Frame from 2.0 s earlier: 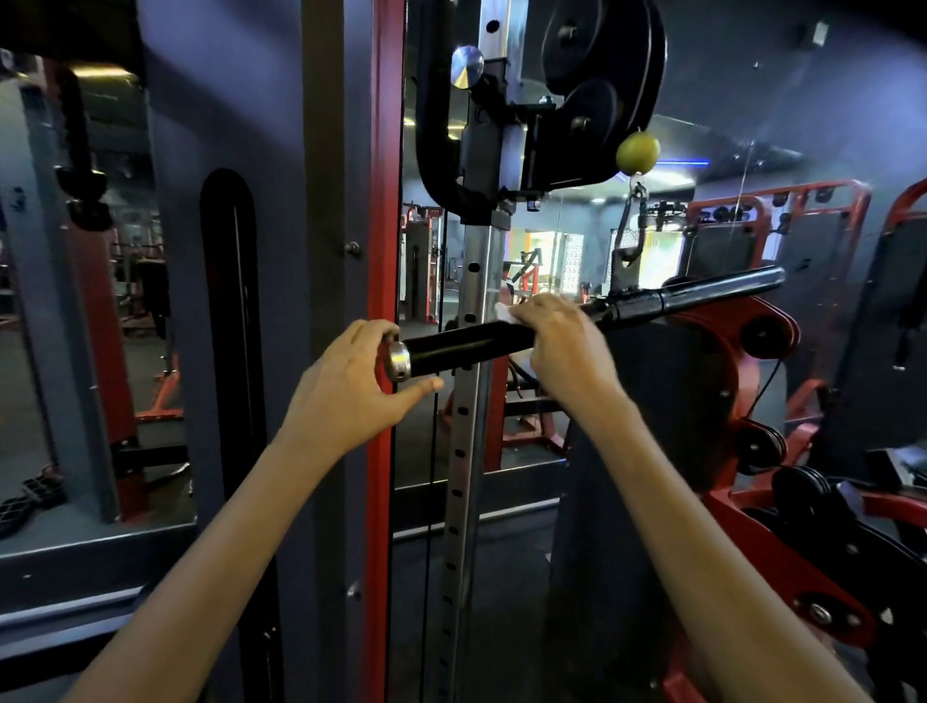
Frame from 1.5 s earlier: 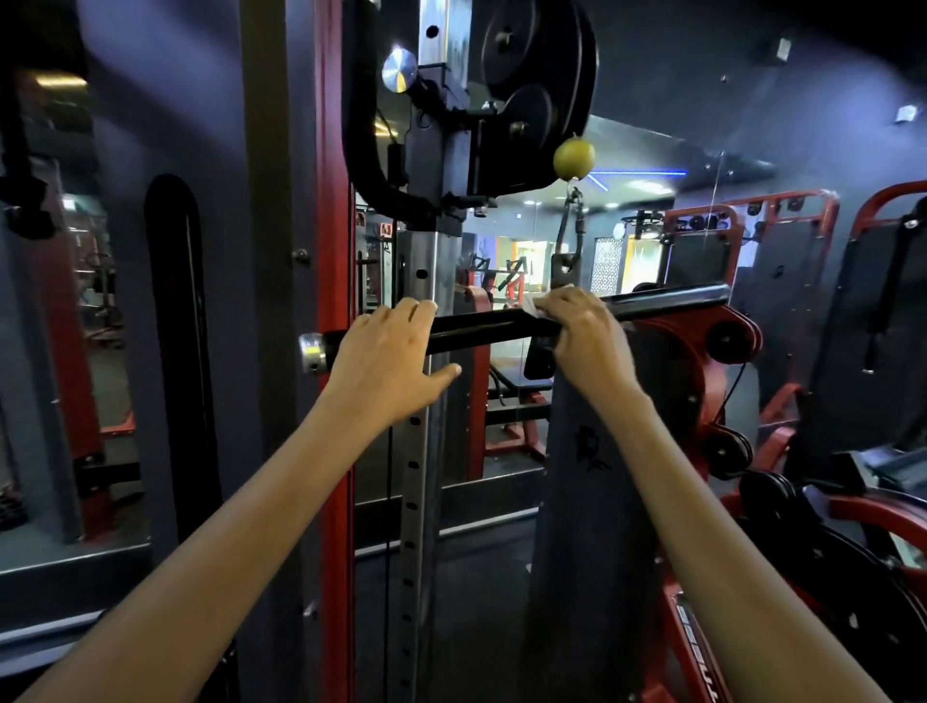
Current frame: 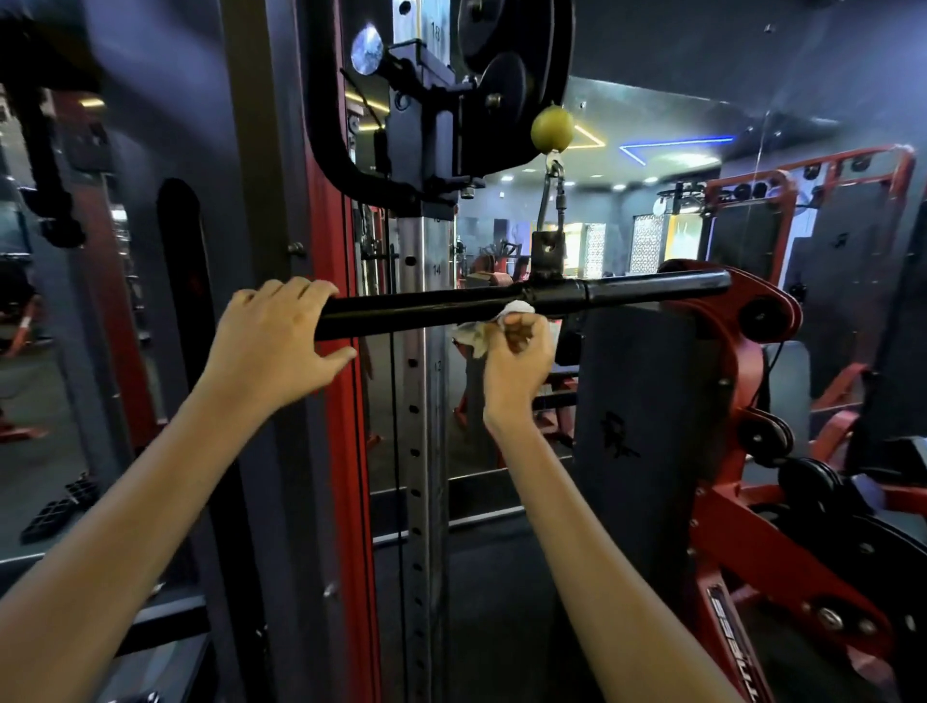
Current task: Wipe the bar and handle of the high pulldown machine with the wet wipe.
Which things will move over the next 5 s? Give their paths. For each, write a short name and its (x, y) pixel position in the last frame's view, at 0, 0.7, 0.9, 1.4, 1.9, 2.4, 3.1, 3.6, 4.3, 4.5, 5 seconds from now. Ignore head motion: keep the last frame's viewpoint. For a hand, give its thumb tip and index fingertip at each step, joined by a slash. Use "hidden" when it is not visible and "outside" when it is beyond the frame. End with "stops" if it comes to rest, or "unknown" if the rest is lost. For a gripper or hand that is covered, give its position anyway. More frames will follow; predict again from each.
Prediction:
white wet wipe: (490, 326) (378, 330) (369, 326) (435, 299) (356, 142) outside outside outside (323, 145) (298, 64) (324, 166)
black straight pulldown bar with chrome end caps: (547, 297) (530, 297) (525, 298) (526, 297) stops
left hand: (352, 347)/(328, 287) (288, 350)/(295, 276) (285, 343)/(286, 270) (292, 345)/(289, 300) (318, 258)/(296, 210) (370, 162)/(356, 150) (376, 175)/(357, 151) (377, 181)/(354, 150) (305, 172)/(307, 152) (269, 113)/(290, 122) (323, 54)/(322, 73)
right hand: (500, 329)/(510, 323) (365, 349)/(374, 329) (367, 335)/(370, 322) (441, 316)/(432, 285) (382, 146)/(355, 122) outside outside outside (345, 138)/(326, 134) (322, 88)/(309, 79) (336, 171)/(327, 163)

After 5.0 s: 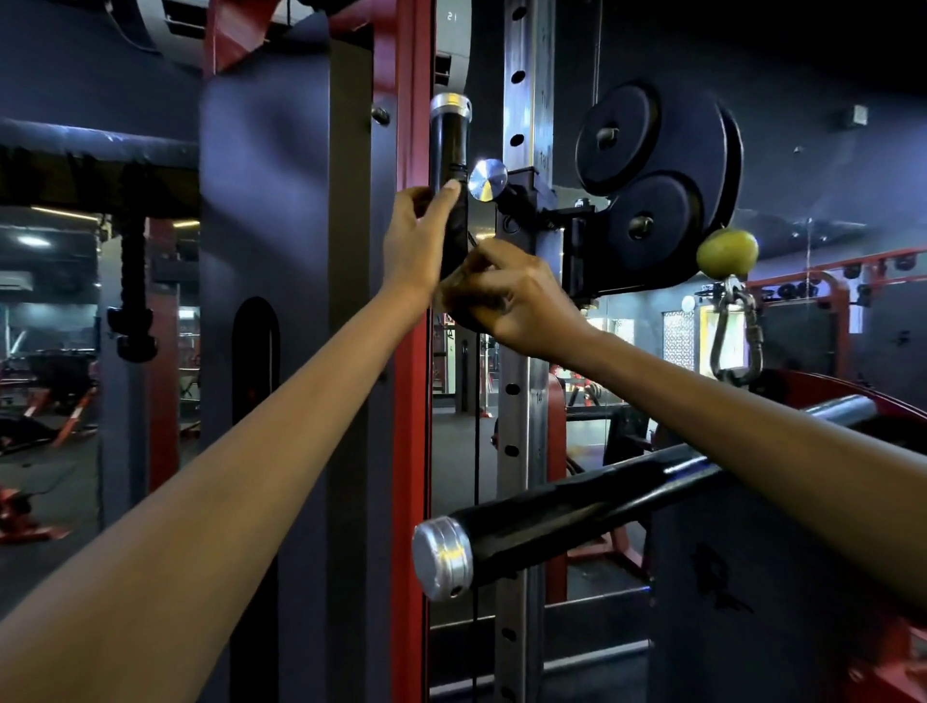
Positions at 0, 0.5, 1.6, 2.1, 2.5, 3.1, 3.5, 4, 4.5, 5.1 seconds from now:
white wet wipe: (443, 296) (493, 335) (498, 308) (520, 337) (492, 300) (490, 298) (489, 299) (487, 300) (499, 299) (499, 297)
left hand: (456, 184)/(449, 202) (475, 240)/(451, 220) (476, 241)/(453, 220) (474, 241)/(452, 221) (474, 244)/(451, 221) (472, 243)/(452, 223) (473, 244)/(452, 223) (471, 243)/(447, 225) (474, 241)/(451, 218) (415, 302)/(425, 303)
right hand: (457, 301)/(448, 293) (501, 338)/(496, 334) (490, 300)/(475, 297) (503, 302)/(501, 304) (506, 300)/(498, 306) (505, 300)/(493, 307) (507, 310)/(520, 324) (493, 306)/(501, 330) (521, 306)/(513, 317) (500, 303)/(474, 308)

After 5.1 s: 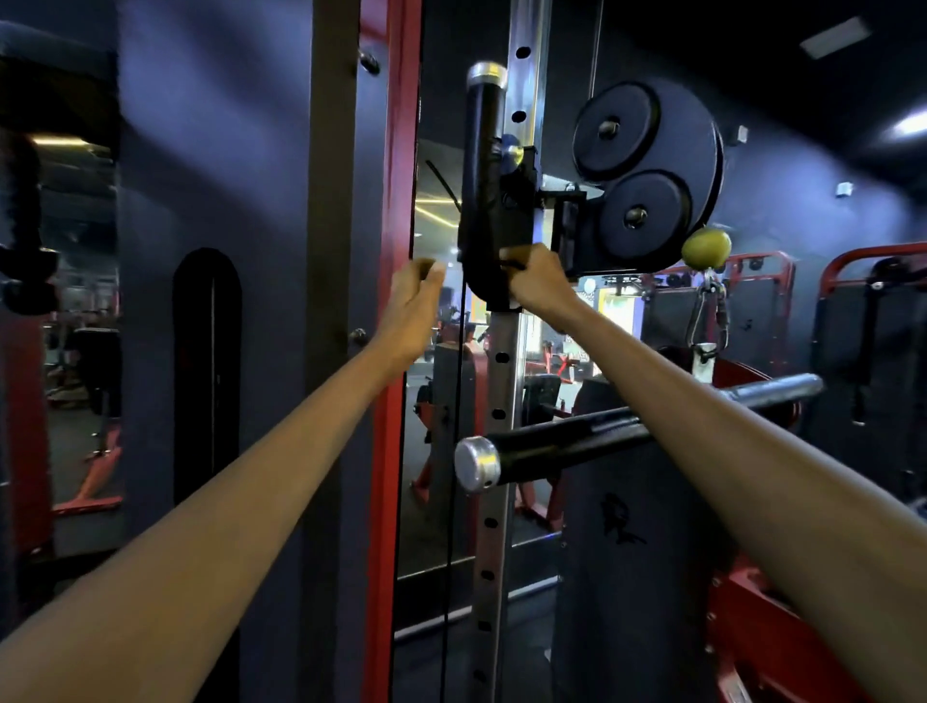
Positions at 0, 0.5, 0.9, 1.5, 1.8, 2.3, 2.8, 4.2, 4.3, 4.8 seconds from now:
white wet wipe: (510, 271) (524, 293) (525, 294) (493, 110) (469, 203) (467, 201) (459, 230) (460, 249) (465, 204) (472, 155)
left hand: (437, 270)/(440, 271) (490, 365)/(481, 316) (518, 331)/(505, 273) (532, 305)/(530, 278) (528, 304)/(528, 280) (528, 305)/(531, 279) (528, 302)/(530, 278) (513, 331)/(524, 276) (510, 325)/(523, 274) (505, 328)/(507, 260)
right hand: (509, 277)/(487, 279) (515, 278)/(488, 258) (519, 277)/(499, 260) (490, 97)/(494, 95) (476, 210)/(479, 206) (468, 215)/(478, 207) (461, 238)/(466, 247) (462, 257)/(479, 262) (476, 214)/(478, 217) (473, 156)/(480, 156)

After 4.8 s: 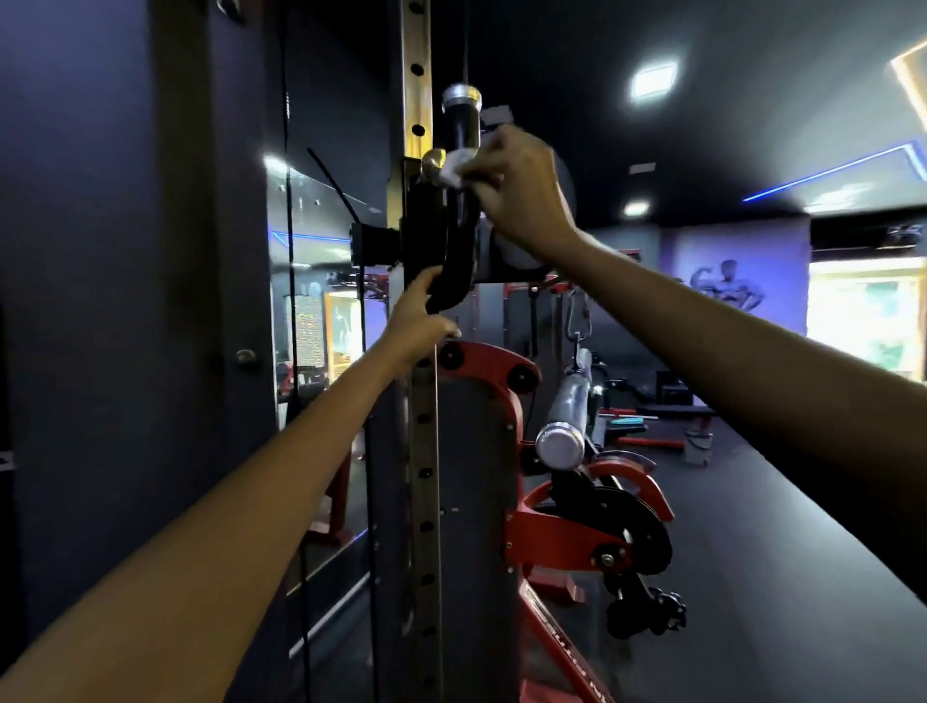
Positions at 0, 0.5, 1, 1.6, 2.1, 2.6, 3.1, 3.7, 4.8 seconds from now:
white wet wipe: (458, 168) (460, 165) (461, 194) (459, 260) (460, 277) (453, 290) (444, 278) (424, 277) (442, 279)
left hand: (457, 332)/(440, 267) (457, 335)/(440, 265) (450, 335)/(447, 269) (445, 331)/(453, 271) (435, 238)/(436, 267) (442, 195)/(470, 241) (468, 209)/(473, 230) (473, 229)/(476, 232) (477, 224)/(468, 228)
right hand: (467, 171)/(460, 170) (476, 170)/(467, 171) (472, 196)/(469, 193) (473, 266)/(468, 264) (470, 277)/(476, 281) (462, 294)/(472, 293) (453, 276)/(450, 273) (438, 281)/(419, 278) (454, 291)/(442, 294)

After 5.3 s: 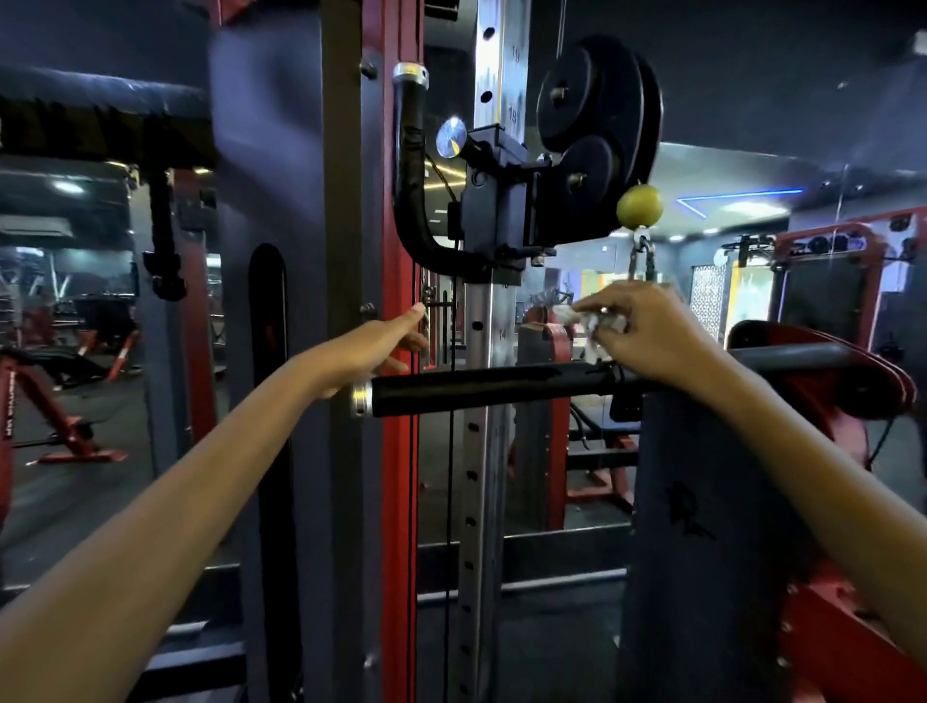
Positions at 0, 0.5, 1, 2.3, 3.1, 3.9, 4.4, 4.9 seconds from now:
white wet wipe: (582, 325) (484, 375) (466, 377) (281, 421) hidden outside outside outside
left hand: (423, 306)/(435, 344) (451, 416)/(435, 350) (418, 421)/(423, 345) (237, 503)/(203, 393) unknown
right hand: (593, 323)/(571, 307) (528, 393)/(497, 358) (487, 400)/(466, 360) (283, 428)/(262, 415) unknown

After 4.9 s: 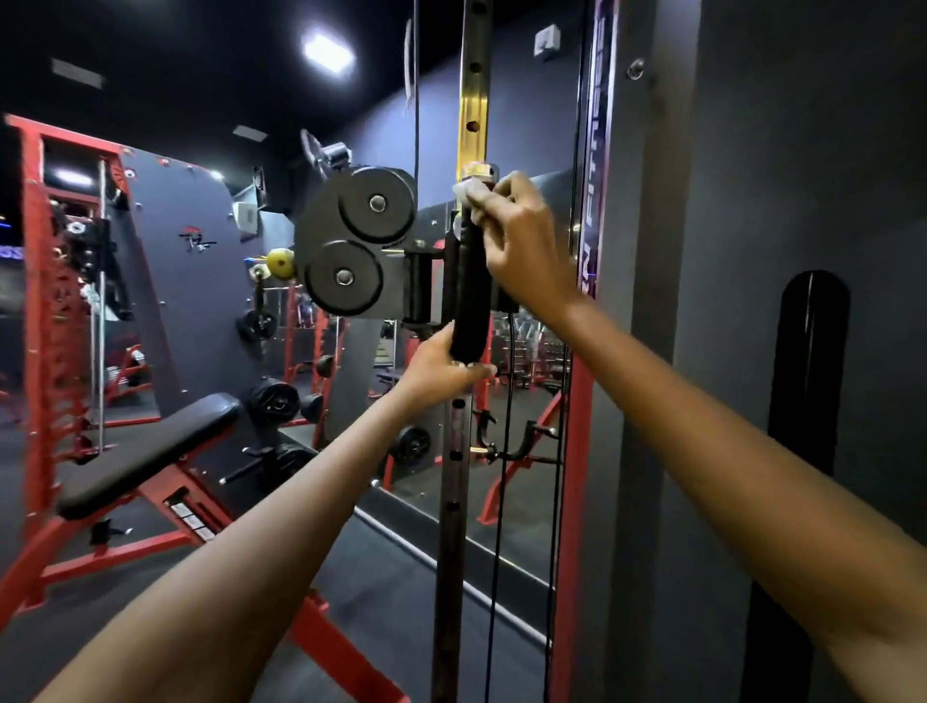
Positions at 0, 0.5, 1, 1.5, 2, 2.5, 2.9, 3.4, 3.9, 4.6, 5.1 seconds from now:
white wet wipe: (468, 196) (458, 198) (451, 193) (461, 196) (464, 228) (460, 299) (443, 344) (452, 309) (450, 346) (470, 357) (451, 320)
left hand: (493, 368)/(476, 336) (503, 355)/(487, 341) (500, 353)/(491, 338) (495, 367)/(490, 342) (497, 370)/(490, 338) (468, 389)/(455, 329) (476, 404)/(443, 329) (481, 406)/(441, 337) stops
right hand: (495, 228)/(473, 204) (471, 206)/(473, 182) (468, 196)/(464, 182) (473, 197)/(473, 186) (468, 228)/(477, 226) (469, 324)/(461, 303) (446, 355)/(445, 351) (455, 325)/(451, 332) (450, 347)/(458, 361) (481, 366)/(468, 366) (457, 329)/(451, 336)

